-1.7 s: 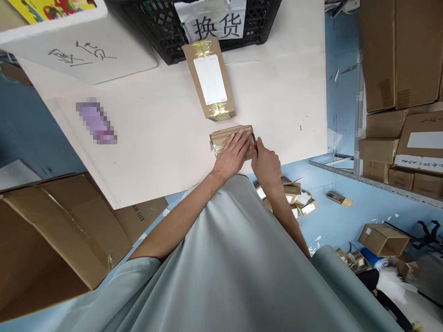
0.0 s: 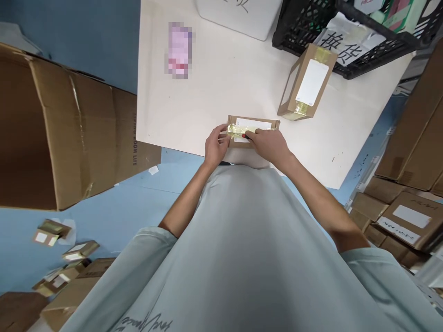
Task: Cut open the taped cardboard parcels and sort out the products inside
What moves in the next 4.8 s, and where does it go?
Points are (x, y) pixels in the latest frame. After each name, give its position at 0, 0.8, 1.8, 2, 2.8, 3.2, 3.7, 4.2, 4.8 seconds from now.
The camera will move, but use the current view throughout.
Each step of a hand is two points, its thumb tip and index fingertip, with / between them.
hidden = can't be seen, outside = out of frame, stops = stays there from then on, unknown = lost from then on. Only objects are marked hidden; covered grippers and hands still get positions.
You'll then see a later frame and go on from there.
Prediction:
small taped cardboard parcel: (253, 132) (251, 130) (256, 135) (256, 136) (253, 133) (256, 133) (258, 137) (260, 140) (257, 144)
red and black utility knife: (248, 136) (276, 137) (296, 153) (291, 149) (291, 154) stops
left hand: (230, 135)/(228, 125) (228, 134)/(229, 125) (231, 135)/(232, 127) (231, 135)/(232, 127) (231, 132)/(228, 119) (231, 127)/(232, 124) (232, 134)/(238, 129) (235, 152)/(244, 149) (243, 149)/(244, 153)
right hand: (250, 138)/(249, 137) (256, 138)/(256, 141) (298, 154)/(298, 148) (290, 147)/(292, 140) (271, 135)/(263, 127) (276, 124)/(272, 125) (279, 118)/(275, 125) (279, 126)/(279, 126) (263, 144)/(262, 146)

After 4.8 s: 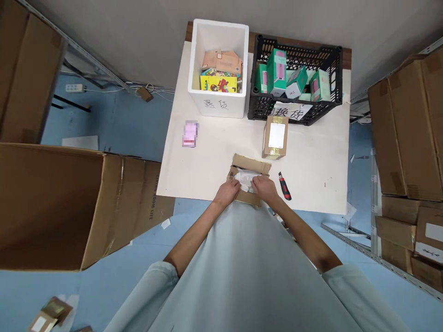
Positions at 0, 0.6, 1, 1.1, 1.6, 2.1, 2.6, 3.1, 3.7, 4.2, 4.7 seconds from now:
crumpled white packing paper: (246, 180) (246, 180) (246, 180) (246, 180) (254, 183) (259, 179) (260, 179) (248, 180) (248, 145) (251, 143) (253, 133)
left hand: (238, 188)/(240, 191) (224, 183)/(227, 182) (233, 182)/(237, 176) (238, 184)/(244, 174) (246, 181)/(251, 178) (245, 183)/(250, 177) (248, 181)/(252, 178) (246, 186)/(250, 172) (241, 147)/(249, 137) (244, 152)/(246, 142) (257, 184)/(260, 176)
right hand: (253, 181)/(254, 183) (259, 196)/(265, 189) (259, 197)/(265, 182) (260, 197)/(265, 181) (257, 198)/(264, 182) (263, 190)/(269, 178) (264, 188)/(266, 172) (256, 184)/(251, 178) (262, 147)/(255, 138) (261, 150)/(256, 137) (269, 181)/(266, 176)

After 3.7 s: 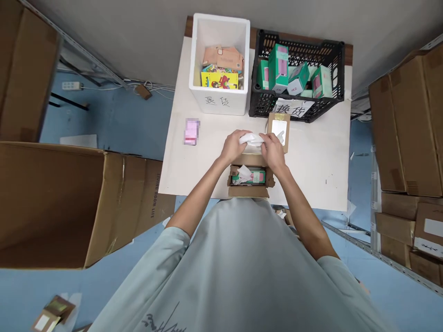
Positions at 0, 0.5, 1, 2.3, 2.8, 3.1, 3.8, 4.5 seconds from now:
crumpled white packing paper: (252, 141) (255, 139) (259, 128) stops
green and pink product box: (251, 176) (251, 176) (251, 176) (251, 154) (257, 146) (253, 151) (250, 142) (267, 142)
left hand: (243, 144)/(251, 134) (246, 149)/(248, 139) (258, 181)/(262, 174) (255, 149)/(237, 121) (256, 124)/(248, 110) (249, 117)/(253, 115) (252, 116)/(245, 112) (257, 100)/(252, 99)
right hand: (264, 144)/(257, 135) (263, 147)/(258, 134) (271, 178)/(268, 173) (247, 177)/(263, 157) (255, 168)/(261, 148) (264, 170)/(257, 162) (249, 169)/(264, 148) (279, 160)/(273, 154)

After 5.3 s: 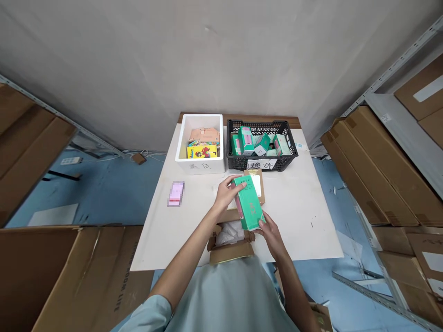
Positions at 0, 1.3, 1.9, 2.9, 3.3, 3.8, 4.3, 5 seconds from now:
small taped cardboard parcel: (230, 238) (230, 238) (230, 238) (230, 238) (230, 238) (230, 238) (234, 241) (234, 247)
crumpled white packing paper: (199, 217) (199, 217) (213, 170) (224, 201) (218, 197) (227, 238) (229, 240) (235, 240)
green and pink product box: (248, 202) (275, 140) stops
left hand: (247, 182)/(242, 177) (212, 199)/(206, 190) (228, 199)/(225, 178) (227, 218)/(231, 202) (221, 201)/(226, 192) (225, 241)/(231, 226) (222, 232)/(225, 223) (219, 227)/(220, 216)
right hand: (260, 219)/(256, 208) (239, 190)/(240, 185) (230, 190)/(235, 176) (237, 212)/(234, 204) (226, 197)/(225, 189) (234, 239)/(229, 230) (239, 243)/(238, 244) (251, 235)/(245, 235)

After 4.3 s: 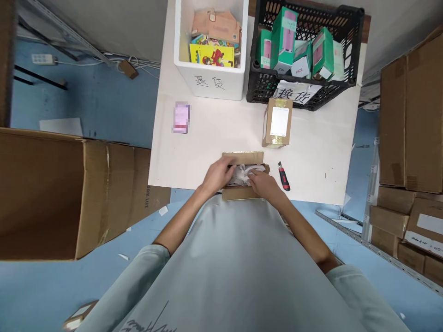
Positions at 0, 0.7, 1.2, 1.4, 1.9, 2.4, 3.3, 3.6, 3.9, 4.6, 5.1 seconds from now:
small taped cardboard parcel: (244, 176) (244, 183) (249, 183) (249, 181) (251, 175) (252, 168) (249, 165) (260, 166) (278, 175) (306, 282) (296, 289)
crumpled white packing paper: (244, 174) (247, 176) (247, 176) (247, 176) (247, 176) (247, 176) (257, 163) (273, 168) (294, 182) (309, 291) hidden
small white paper scrap: hidden (239, 156) (228, 150) (224, 148) (233, 130) (221, 137) hidden hidden hidden hidden hidden
left hand: (233, 166)/(236, 158) (228, 161)/(230, 151) unknown
right hand: (249, 179)/(247, 180) (262, 174)/(256, 173) (268, 172)/(262, 172) (268, 167)/(263, 167) (269, 159)/(265, 158) (268, 153)/(264, 148) (277, 156)/(267, 158) (292, 168)/(278, 163) (314, 193)/(298, 178) unknown

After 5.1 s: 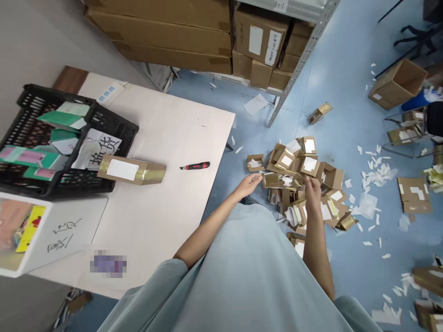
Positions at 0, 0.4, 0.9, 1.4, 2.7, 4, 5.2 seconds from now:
taped cardboard parcel with white label: (131, 171) (131, 171) (131, 171) (131, 168) (134, 178) (173, 189) (177, 196)
left hand: (265, 176)/(265, 175) (221, 179)/(222, 179) (171, 213)/(178, 209) (141, 237)/(153, 228) (159, 209)/(162, 205) (179, 211)/(164, 211) (169, 214)/(168, 216)
right hand: (307, 175)/(303, 175) (238, 160)/(239, 162) (160, 179)/(168, 178) (142, 186)/(146, 168) (150, 181)/(145, 168) (183, 181)/(165, 173) (176, 176)/(175, 175)

